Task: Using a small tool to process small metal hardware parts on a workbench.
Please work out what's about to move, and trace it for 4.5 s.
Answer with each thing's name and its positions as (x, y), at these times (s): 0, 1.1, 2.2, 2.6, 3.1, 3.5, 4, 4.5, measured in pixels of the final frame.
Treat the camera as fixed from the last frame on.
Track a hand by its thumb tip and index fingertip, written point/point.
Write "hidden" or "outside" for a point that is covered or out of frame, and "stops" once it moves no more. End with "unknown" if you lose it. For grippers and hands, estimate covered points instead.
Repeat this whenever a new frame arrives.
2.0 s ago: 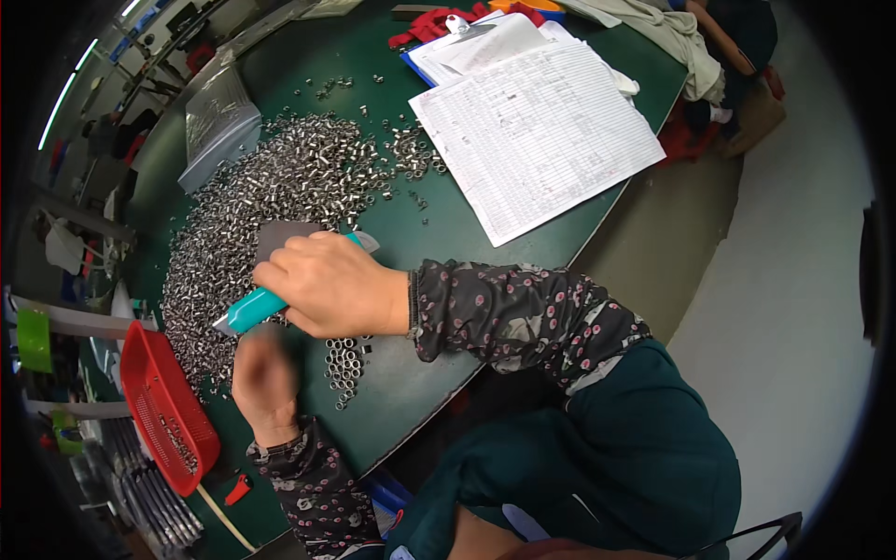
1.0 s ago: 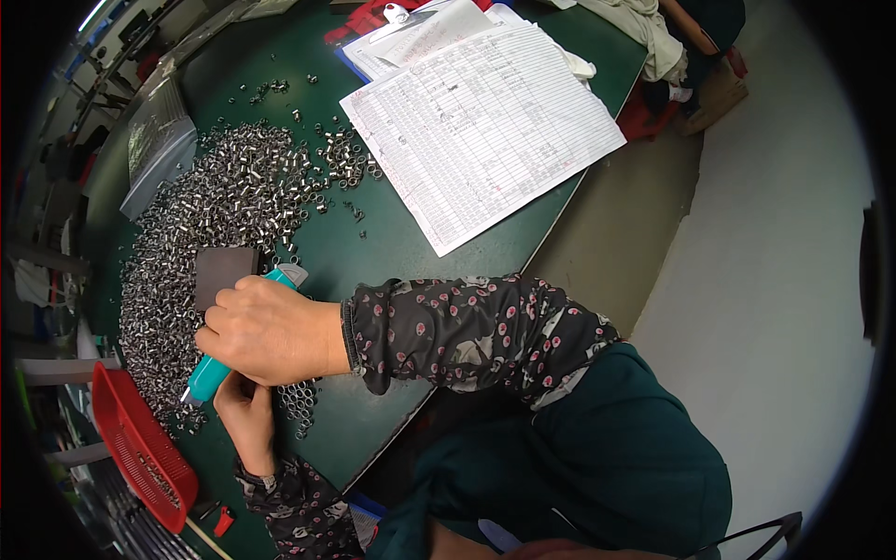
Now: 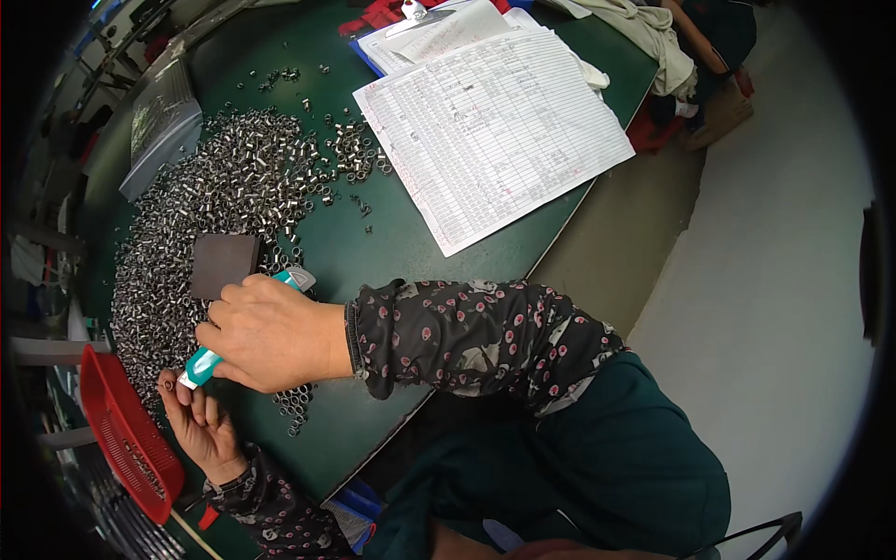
teal utility knife: (244, 328) (247, 333) (248, 313) (245, 329) (252, 326) (252, 321) (250, 318) (234, 310)
small metal ring: (171, 384) (183, 378) (193, 353) (201, 356) (208, 355) (209, 355) (209, 356) (207, 366)
left hand: (157, 390)/(164, 376) (168, 384)/(171, 372) (180, 364)/(182, 352) (183, 362)/(190, 351) (190, 359)/(201, 350) (190, 355)/(203, 349) (192, 352)/(207, 353) (190, 355)/(213, 375)
right hand: (222, 374)/(227, 343) (227, 377)/(238, 350) (241, 342)/(230, 313) (248, 352)/(233, 330) (251, 352)/(244, 330) (256, 344)/(231, 326) (256, 343)/(233, 324) (241, 337)/(213, 314)

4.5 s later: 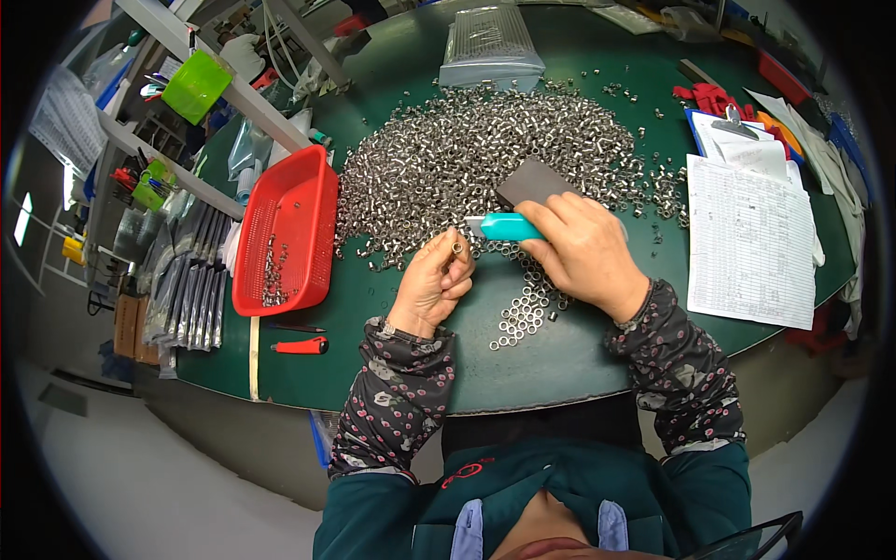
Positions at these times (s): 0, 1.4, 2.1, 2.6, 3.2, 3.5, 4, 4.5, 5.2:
teal utility knife: (540, 228) (536, 245) (535, 246) (535, 246) (537, 244) (540, 243) (546, 235) (543, 239) (536, 249)
small metal ring: (456, 246) (464, 233) (464, 238) (462, 240) (463, 243) (469, 254) (479, 264) (464, 237) (466, 241)
left hand: (447, 227)/(456, 256) (449, 230)/(461, 224) (450, 230)/(464, 230) (448, 227)/(464, 236) (454, 229)/(465, 246) (462, 243)/(471, 260) (477, 254)/(478, 273) (450, 230)/(461, 228) (449, 235)/(458, 231)
right hand: (525, 249)/(523, 217) (515, 257)/(532, 248) (516, 260)/(523, 241) (520, 262)/(522, 241) (522, 263)/(523, 235) (526, 265)/(529, 245) (537, 253)/(533, 242) (525, 254)/(530, 230) (518, 260)/(521, 246)

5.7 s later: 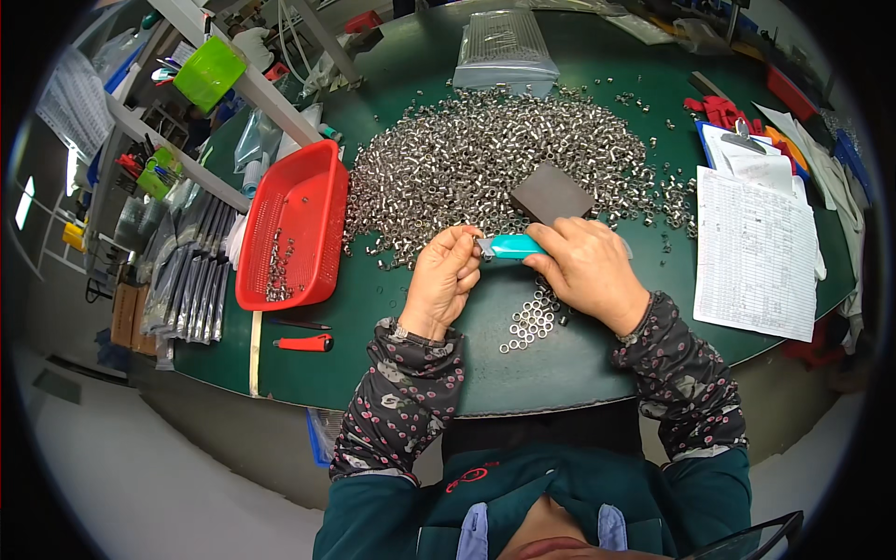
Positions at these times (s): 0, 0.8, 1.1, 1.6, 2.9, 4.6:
teal utility knife: (549, 248) (557, 233) (560, 226) (567, 223) (550, 250) (550, 249)
small metal ring: (476, 245) (479, 242) (500, 260) hidden hidden hidden
small metal ring: hidden hidden hidden (481, 257) (472, 238) (474, 240)
left hand: (464, 234)/(476, 232) (463, 230)/(479, 242) (488, 245)/(499, 264) (484, 263)/(478, 254) (452, 227)/(469, 232) (455, 229)/(470, 230)
right hand: (534, 261)/(535, 238) (535, 249)/(546, 222) (531, 245)/(550, 212) (555, 230)/(563, 212) (533, 261)/(540, 243) (532, 261)/(541, 243)

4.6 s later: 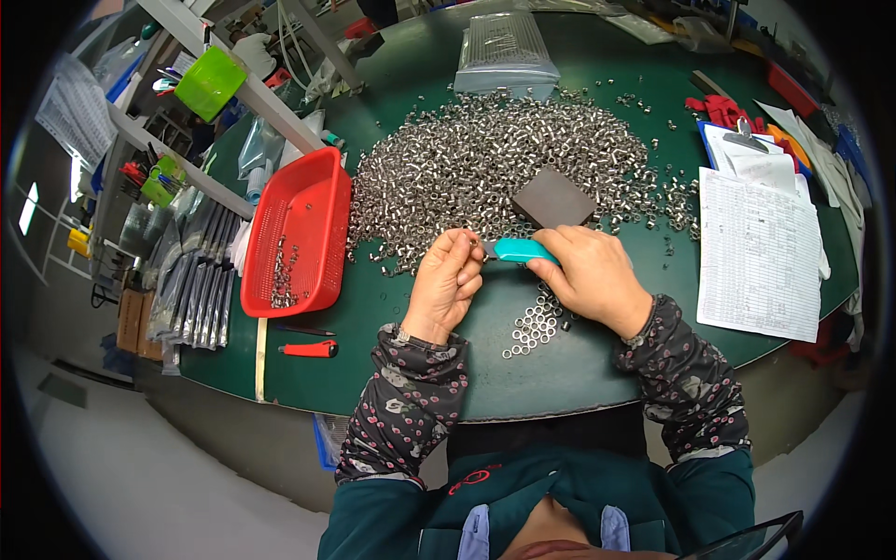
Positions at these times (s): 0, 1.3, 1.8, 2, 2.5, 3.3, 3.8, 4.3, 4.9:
teal utility knife: (553, 253) (551, 255) (550, 263) (549, 263) (554, 254) (566, 242) (551, 261) (551, 261) (570, 224)
small metal ring: (477, 245) (477, 254) (478, 258) (479, 262) (488, 273) (501, 273) (479, 246) (479, 251) hidden
left hand: (459, 234)/(474, 235) (467, 231)/(477, 256) (469, 232)/(475, 266) (474, 236)/(473, 269) (491, 252)/(485, 275) (503, 257)/(490, 286) (461, 233)/(475, 246) (465, 236)/(479, 248) (513, 274)/(512, 272)
right hand: (535, 265)/(545, 248) (533, 273)/(537, 247) (531, 279)/(537, 256) (532, 280)/(539, 257) (543, 278)/(539, 254) (552, 259)/(530, 239) (536, 269)/(537, 248) (535, 271)/(536, 251) (552, 231)/(562, 214)

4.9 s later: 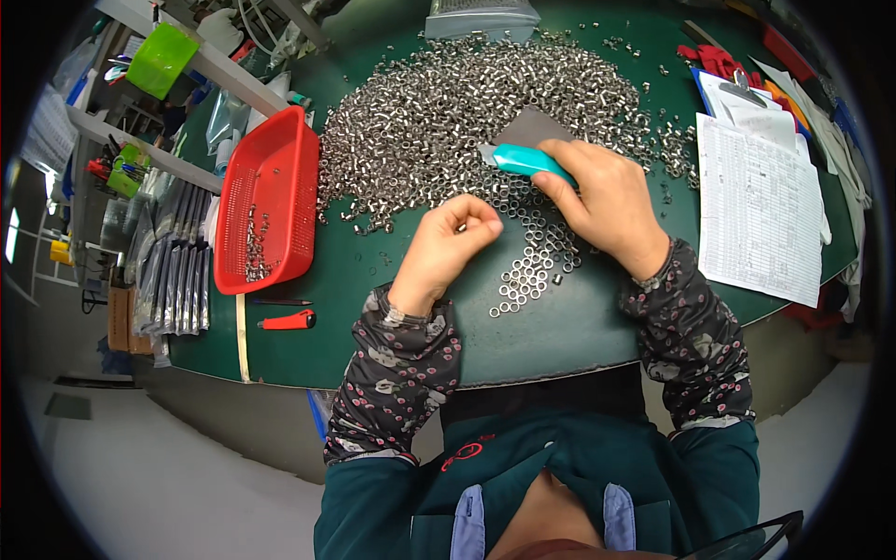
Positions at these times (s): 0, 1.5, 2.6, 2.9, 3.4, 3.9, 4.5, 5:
teal utility knife: (556, 169) (542, 203) (538, 205) (541, 199) (546, 193) (548, 187) (538, 209) (537, 206)
small metal ring: hidden (457, 196) (459, 206) (463, 211) (474, 219) (458, 200) stops
left hand: (495, 227)/(494, 225) (439, 187)/(452, 188) (446, 187)/(458, 200) (453, 194)/(459, 212) (472, 210)/(472, 225) (446, 192)/(455, 201) (438, 190)/(451, 186) (438, 191)/(452, 189)
right hand: (536, 178)/(547, 158) (521, 215)/(528, 193) (520, 223)/(525, 193) (527, 223)/(527, 192) (536, 219)/(521, 187) (535, 205)/(535, 173) (517, 214)/(522, 204) (517, 218)/(524, 200)

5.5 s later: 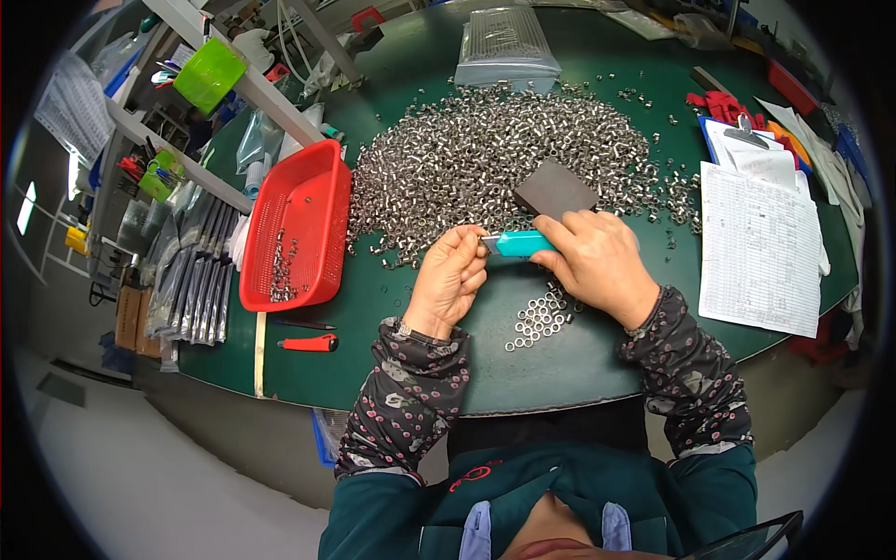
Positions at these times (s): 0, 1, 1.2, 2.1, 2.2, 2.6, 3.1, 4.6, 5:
teal utility knife: (554, 244) (580, 213) (576, 216) (566, 236) (564, 238) (558, 249) (553, 253) (562, 243) (566, 230)
small metal ring: hidden hidden hidden (483, 232) (483, 232) (481, 238) (481, 242) (489, 256) (493, 250)
left hand: (467, 232)/(480, 231) (526, 284)/(528, 277) (538, 290)/(544, 280) (471, 232)/(479, 225) (471, 231)/(482, 224) (463, 229)/(479, 231) (463, 229)/(479, 235) (483, 241)/(482, 262) (483, 239)/(490, 255)
right hand: (538, 259)/(546, 234) (577, 216)/(580, 200) (575, 220)/(577, 205) (564, 243)/(565, 225) (557, 246)/(563, 228) (540, 258)/(560, 246) (535, 263)/(554, 253) (551, 265)/(556, 242) (553, 252)/(555, 226)

